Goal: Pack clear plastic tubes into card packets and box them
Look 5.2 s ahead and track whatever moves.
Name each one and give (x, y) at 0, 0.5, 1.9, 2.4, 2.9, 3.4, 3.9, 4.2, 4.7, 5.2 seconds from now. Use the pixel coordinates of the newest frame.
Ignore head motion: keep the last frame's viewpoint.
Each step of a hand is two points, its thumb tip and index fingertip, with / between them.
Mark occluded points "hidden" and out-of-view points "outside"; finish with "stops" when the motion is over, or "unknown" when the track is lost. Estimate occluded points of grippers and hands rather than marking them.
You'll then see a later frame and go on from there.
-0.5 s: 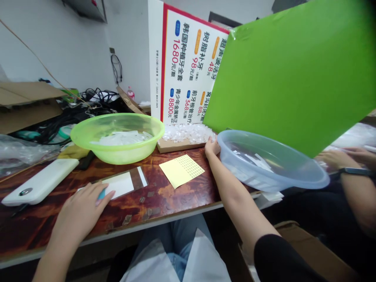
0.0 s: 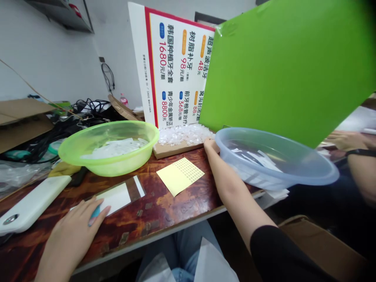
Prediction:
white and teal card packet: (112, 201) (112, 201) hidden (146, 229) (139, 248) (129, 252) (144, 239) (150, 265) (145, 274) (128, 281)
clear plastic tube: hidden (197, 152) (181, 169) (210, 250) outside outside outside (208, 281) (169, 275) hidden
clear plastic tube: hidden (205, 149) (194, 159) stops
yellow sticker sheet: (180, 175) (180, 175) (173, 192) stops
white adhesive backing strip: (139, 186) (139, 186) hidden (160, 213) (172, 237) (155, 247) (162, 235) (182, 255) (174, 250) (182, 254)
right hand: (206, 139)/(209, 139) (189, 152)/(192, 150) (175, 172)/(177, 170) (182, 225)/(186, 218) (168, 266)/(168, 250) outside outside/(189, 262) (182, 267)/(193, 259) outside outside

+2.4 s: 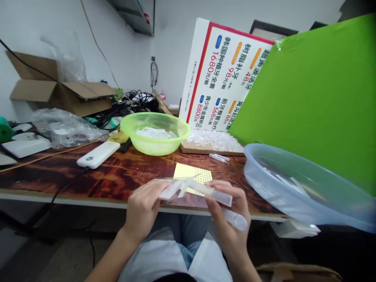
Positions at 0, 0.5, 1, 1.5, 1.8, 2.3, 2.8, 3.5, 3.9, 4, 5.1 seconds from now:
white and teal card packet: (179, 190) (172, 200) (169, 197) (174, 198) (180, 210) (178, 213) (167, 213) (153, 206) (169, 217) stops
clear plastic tube: (229, 215) (201, 247) (217, 254) (238, 262) (223, 234) (197, 216) hidden hidden hidden hidden hidden
white adhesive backing strip: (183, 189) (190, 210) (177, 209) (182, 205) (196, 223) (192, 216) (197, 221) (193, 223) (207, 236) (206, 234) (204, 225)
left hand: (161, 188)/(169, 184) (171, 202)/(178, 187) (163, 198)/(174, 186) (167, 200)/(175, 187) (177, 212)/(187, 197) (169, 211)/(182, 197) (169, 216)/(179, 197) (165, 210)/(175, 196) (162, 212)/(173, 193) (159, 211)/(168, 190) (161, 207)/(166, 193)
right hand: (208, 196)/(214, 190) (189, 220)/(198, 204) (184, 237)/(178, 221) (237, 249)/(210, 218) (205, 218)/(212, 220) (202, 265)/(205, 231) (184, 257)/(176, 228) (182, 242)/(165, 224) (180, 242)/(169, 224) (179, 242)/(169, 224) (181, 240)/(180, 218)

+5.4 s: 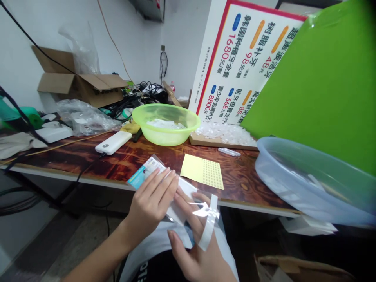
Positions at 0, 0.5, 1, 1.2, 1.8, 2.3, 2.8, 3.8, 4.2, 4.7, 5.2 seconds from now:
white and teal card packet: (169, 193) (171, 198) (181, 208) (191, 231) (197, 242) (199, 233) (186, 212) (202, 247) (204, 256) (203, 260) (202, 262)
white adhesive backing strip: (210, 222) (214, 225) (202, 213) (202, 211) (206, 191) (262, 179) hidden hidden hidden hidden hidden
left hand: (172, 190)/(179, 179) (173, 197)/(181, 182) (179, 205)/(187, 182) (191, 224)/(202, 193) (195, 220)/(203, 187) (192, 210)/(196, 183) (183, 187)/(179, 180) (197, 205)/(197, 204) (186, 209)/(192, 216) (180, 214)/(184, 227) (183, 214)/(182, 225)
right hand: (178, 228)/(176, 198) (178, 231)/(175, 205) (193, 225)/(191, 205) (211, 215)/(205, 199) (211, 205)/(204, 195) (288, 178)/(282, 174) unknown

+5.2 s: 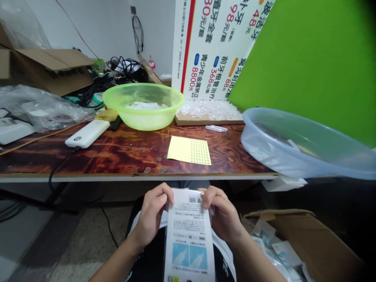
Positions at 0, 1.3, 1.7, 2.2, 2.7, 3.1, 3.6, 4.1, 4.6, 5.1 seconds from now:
white and teal card packet: (189, 235) (189, 224) (188, 223) (199, 218) (186, 219) (197, 215) (195, 208) (193, 205) (235, 214) hidden
left hand: (169, 196)/(169, 206) (183, 206)/(180, 214) (187, 202)/(188, 205) (192, 205)/(185, 226) (165, 198)/(169, 214) (179, 228)/(179, 235) (205, 192)/(199, 189) (199, 180)/(199, 191) (200, 170)/(207, 178) (171, 159)/(172, 157)
right hand: (204, 201)/(209, 211) (197, 216)/(188, 196) (196, 202)/(188, 180) (192, 197)/(210, 169) (205, 192)/(203, 204) (211, 186)/(209, 197) (213, 195)/(208, 202) (210, 192)/(205, 199) (250, 194)/(248, 202) (225, 148)/(226, 148)

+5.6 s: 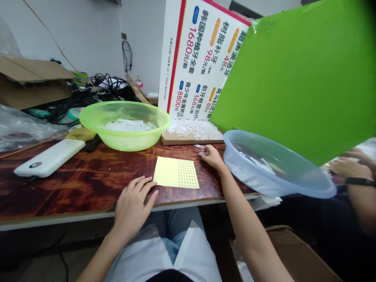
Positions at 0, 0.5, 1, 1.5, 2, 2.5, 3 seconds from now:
clear plastic tube: (201, 147) (202, 147) (195, 149) (191, 151) (192, 150) (196, 152) (208, 149)
left hand: (155, 191)/(157, 185) (156, 191)/(157, 185) (156, 190)/(156, 184) (155, 191)/(155, 184) (156, 191)/(155, 184) (156, 191)/(155, 183) (164, 202)/(163, 184)
right hand: (198, 151)/(200, 149) (207, 144)/(209, 142) (201, 147)/(202, 145) (196, 150)/(196, 148) (192, 154)/(194, 150) (197, 153)/(200, 150) (203, 151)/(208, 149)

